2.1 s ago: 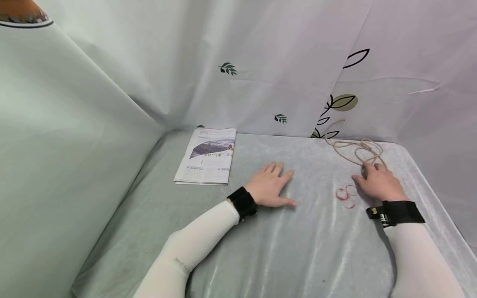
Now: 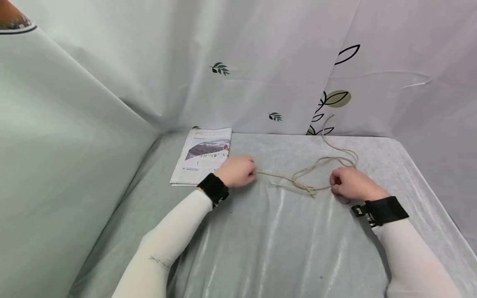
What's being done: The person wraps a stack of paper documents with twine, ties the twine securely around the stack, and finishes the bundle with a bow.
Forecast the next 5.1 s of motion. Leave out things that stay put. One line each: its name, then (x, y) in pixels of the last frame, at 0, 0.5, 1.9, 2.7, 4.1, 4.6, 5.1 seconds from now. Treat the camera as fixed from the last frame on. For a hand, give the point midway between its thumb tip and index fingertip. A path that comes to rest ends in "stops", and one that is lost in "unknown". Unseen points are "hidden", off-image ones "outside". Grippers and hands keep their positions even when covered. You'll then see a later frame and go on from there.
long tan twine: (308, 180) (295, 176) (282, 175) (285, 173) (284, 191) stops
left hand: (248, 177) (202, 166) (140, 158) (217, 168) (181, 190) (165, 189) (163, 178)
right hand: (333, 188) (336, 186) (400, 160) (326, 179) unknown

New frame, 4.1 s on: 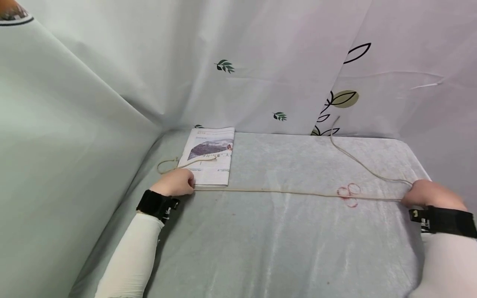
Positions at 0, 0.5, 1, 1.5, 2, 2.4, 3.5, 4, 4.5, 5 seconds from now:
stack of folded newspapers: (206, 155) (206, 155) (206, 155) (206, 155) (208, 155) (212, 155) (229, 156) (235, 156) (244, 153) (258, 162)
left hand: (184, 191) (167, 190) (165, 179) (179, 173) (187, 166) (187, 166) (205, 166) (212, 166) (218, 161) (230, 163)

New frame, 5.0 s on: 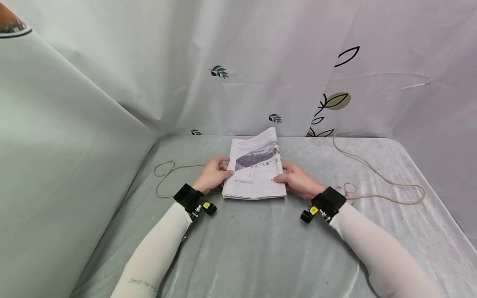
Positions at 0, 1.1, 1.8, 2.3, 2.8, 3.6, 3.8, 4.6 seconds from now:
stack of folded newspapers: (254, 164) (277, 194) (279, 199) stops
left hand: (227, 166) (247, 189) (248, 197) (246, 200) (228, 203) (203, 179) (197, 166) (223, 173)
right hand: (268, 176) (299, 212) (303, 211) (312, 210) (317, 200) (316, 200) (316, 200) (308, 194)

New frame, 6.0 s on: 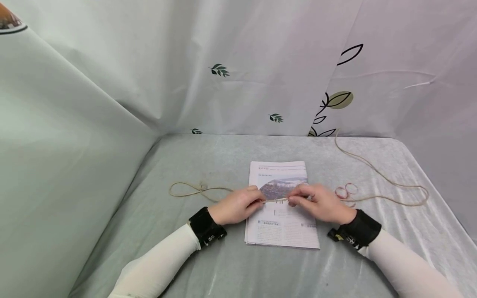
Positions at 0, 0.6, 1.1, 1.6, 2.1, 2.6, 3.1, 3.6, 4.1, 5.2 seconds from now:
long tan twine: (277, 200) (283, 179) (283, 189) (283, 183) (284, 180) stops
left hand: (261, 206) (242, 187) (248, 193) (243, 193) (227, 186) (223, 189) stops
right hand: (290, 201) (356, 173) (315, 181) (346, 181) (365, 181) (361, 173) (389, 169) (379, 169) (380, 163) unknown

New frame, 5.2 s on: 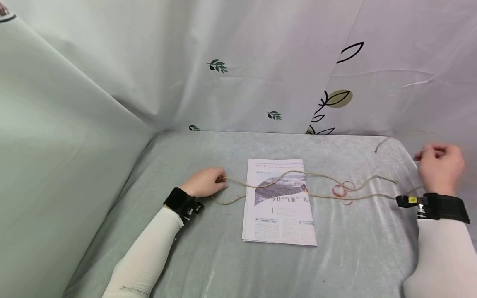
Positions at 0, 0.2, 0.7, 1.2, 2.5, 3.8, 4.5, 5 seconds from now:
left hand: (221, 186) (221, 186) (221, 186) (222, 186) (225, 180) (214, 180) (185, 182) unknown

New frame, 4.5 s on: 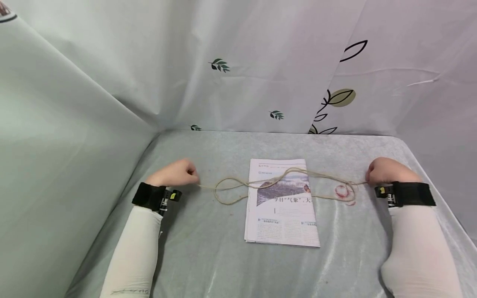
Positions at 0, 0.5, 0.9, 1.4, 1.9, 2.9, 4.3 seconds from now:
right hand: (375, 183) (373, 178) (351, 182) unknown

